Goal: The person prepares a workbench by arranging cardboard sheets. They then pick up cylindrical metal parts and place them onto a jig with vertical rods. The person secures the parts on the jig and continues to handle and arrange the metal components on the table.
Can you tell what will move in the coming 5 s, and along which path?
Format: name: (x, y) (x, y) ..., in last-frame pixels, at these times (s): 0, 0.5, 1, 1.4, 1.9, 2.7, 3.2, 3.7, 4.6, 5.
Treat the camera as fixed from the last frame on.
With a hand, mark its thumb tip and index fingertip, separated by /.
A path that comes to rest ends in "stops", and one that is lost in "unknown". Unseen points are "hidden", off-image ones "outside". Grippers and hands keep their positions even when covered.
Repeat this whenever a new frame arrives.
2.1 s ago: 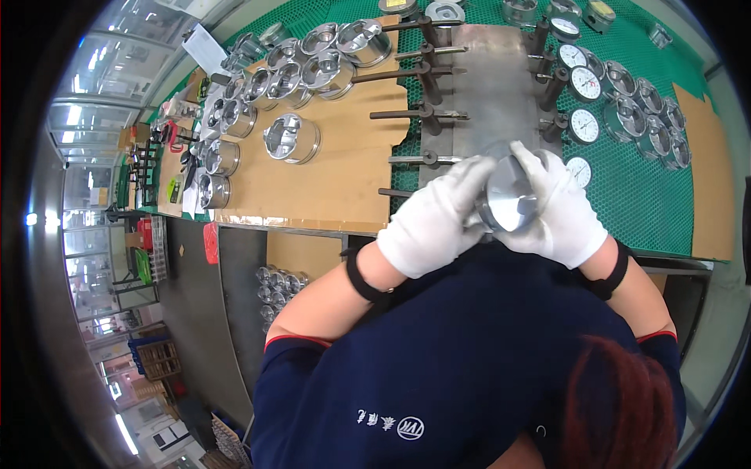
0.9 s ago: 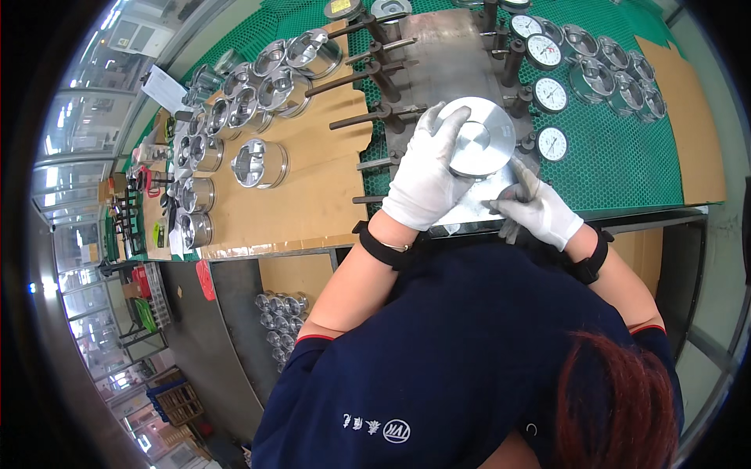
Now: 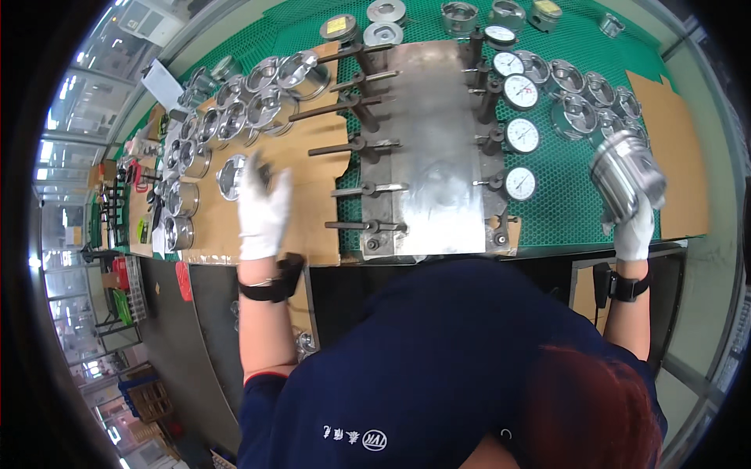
shiny metal piston: (627, 174) (543, 114) stops
shiny metal piston: (237, 177) (246, 176) (284, 232) (421, 226) (423, 217) (428, 211) (430, 207) (430, 208) (442, 182) (441, 178)
left hand: (284, 172)/(260, 151) (259, 174)/(245, 169) (252, 219)/(269, 213) (398, 225)/(407, 207) (425, 241)/(426, 177) unknown
right hand: (628, 193)/(620, 179) (549, 119)/(535, 129) (566, 158)/(559, 132) (446, 266)/(447, 157) (442, 236)/(432, 166) (472, 241)/(478, 206) (473, 242)/(480, 206) (472, 245)/(482, 210) (461, 248)/(480, 195) (462, 244)/(480, 193)

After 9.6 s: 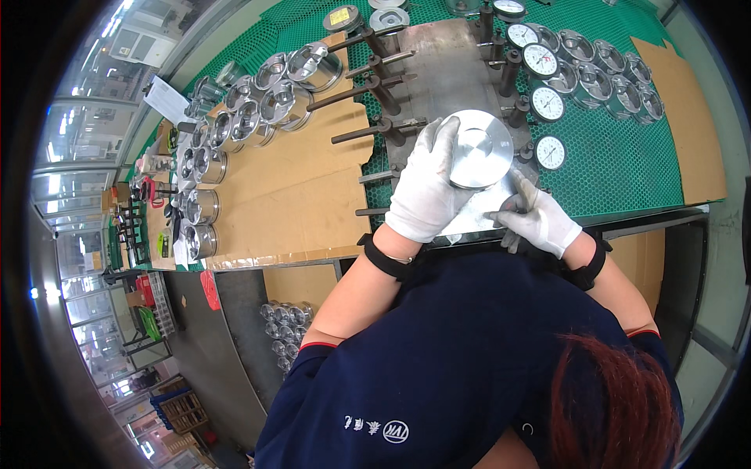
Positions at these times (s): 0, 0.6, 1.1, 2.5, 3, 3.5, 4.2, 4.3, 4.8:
shiny metal piston: (478, 149) (531, 199) (655, 151) hidden hidden hidden hidden hidden hidden
bunch of three metal pistons: hidden hidden hidden (352, 347) (352, 347) (355, 344) (359, 336) (359, 332) (366, 324)
bunch of three metal pistons: hidden hidden hidden (364, 373) (364, 373) (373, 368) (378, 363) stops
left hand: (477, 181)/(456, 117) (494, 174)/(505, 171) (497, 232)/(497, 206) (378, 389)/(374, 383) (358, 396)/(358, 396) (376, 362)/(366, 370) (383, 355)/(367, 362) stops
right hand: (497, 219)/(509, 170) (533, 227)/(543, 150) (662, 155)/(651, 153) (367, 288)/(356, 266) (329, 355)/(320, 353) (365, 350)/(360, 351) (367, 342)/(361, 339) (368, 339)/(361, 335) (371, 327)/(365, 327)

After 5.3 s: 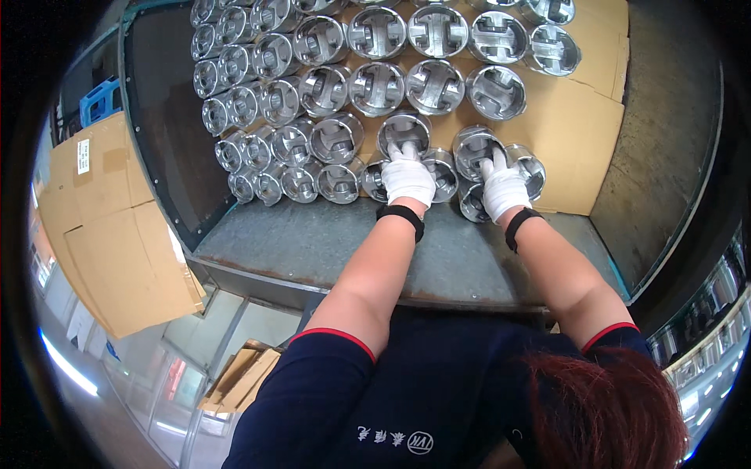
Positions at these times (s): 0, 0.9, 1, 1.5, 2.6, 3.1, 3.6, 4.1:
bunch of three metal pistons: (495, 174) (698, 368) (699, 363) (709, 310) hidden hidden hidden hidden
bunch of three metal pistons: (407, 165) (429, 245) (447, 259) (719, 367) hidden hidden hidden hidden
bunch of metal pistons: hidden hidden hidden hidden (379, 86) (393, 72) (386, 95) (380, 111)
left hand: (426, 168)/(405, 146) (426, 244)/(420, 200) (446, 255)/(445, 211) unknown
right hand: (494, 181)/(488, 165) (690, 391)/(706, 372) (693, 385)/(707, 366) (709, 325)/(720, 313) (641, 319)/(680, 329) (632, 336)/(671, 345) stops

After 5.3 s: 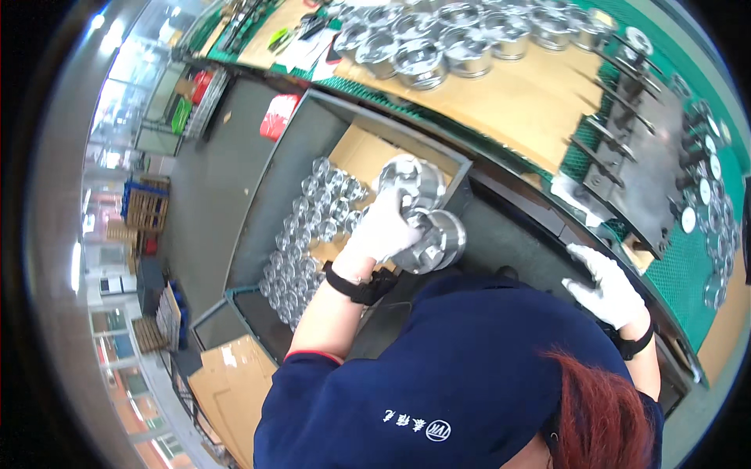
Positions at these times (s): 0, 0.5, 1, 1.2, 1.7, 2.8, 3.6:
bunch of metal pistons: (411, 211) (516, 85) (523, 81) stops
shiny metal piston: (431, 240) (522, 127) (547, 134) (620, 164) (658, 191) (663, 176) (692, 260)
left hand: (423, 225)/(409, 195) (525, 99)/(532, 84) (538, 130)/(555, 94) (630, 165)/(629, 97) (621, 177)/(649, 149) (645, 196)/(669, 151) (679, 208)/(697, 181)
right hand: (569, 286)/(572, 249) (612, 317)/(630, 294) (622, 255)/(634, 220) (625, 242)/(645, 155) (644, 215)/(675, 164) (642, 229)/(653, 207) (706, 264)/(699, 247)

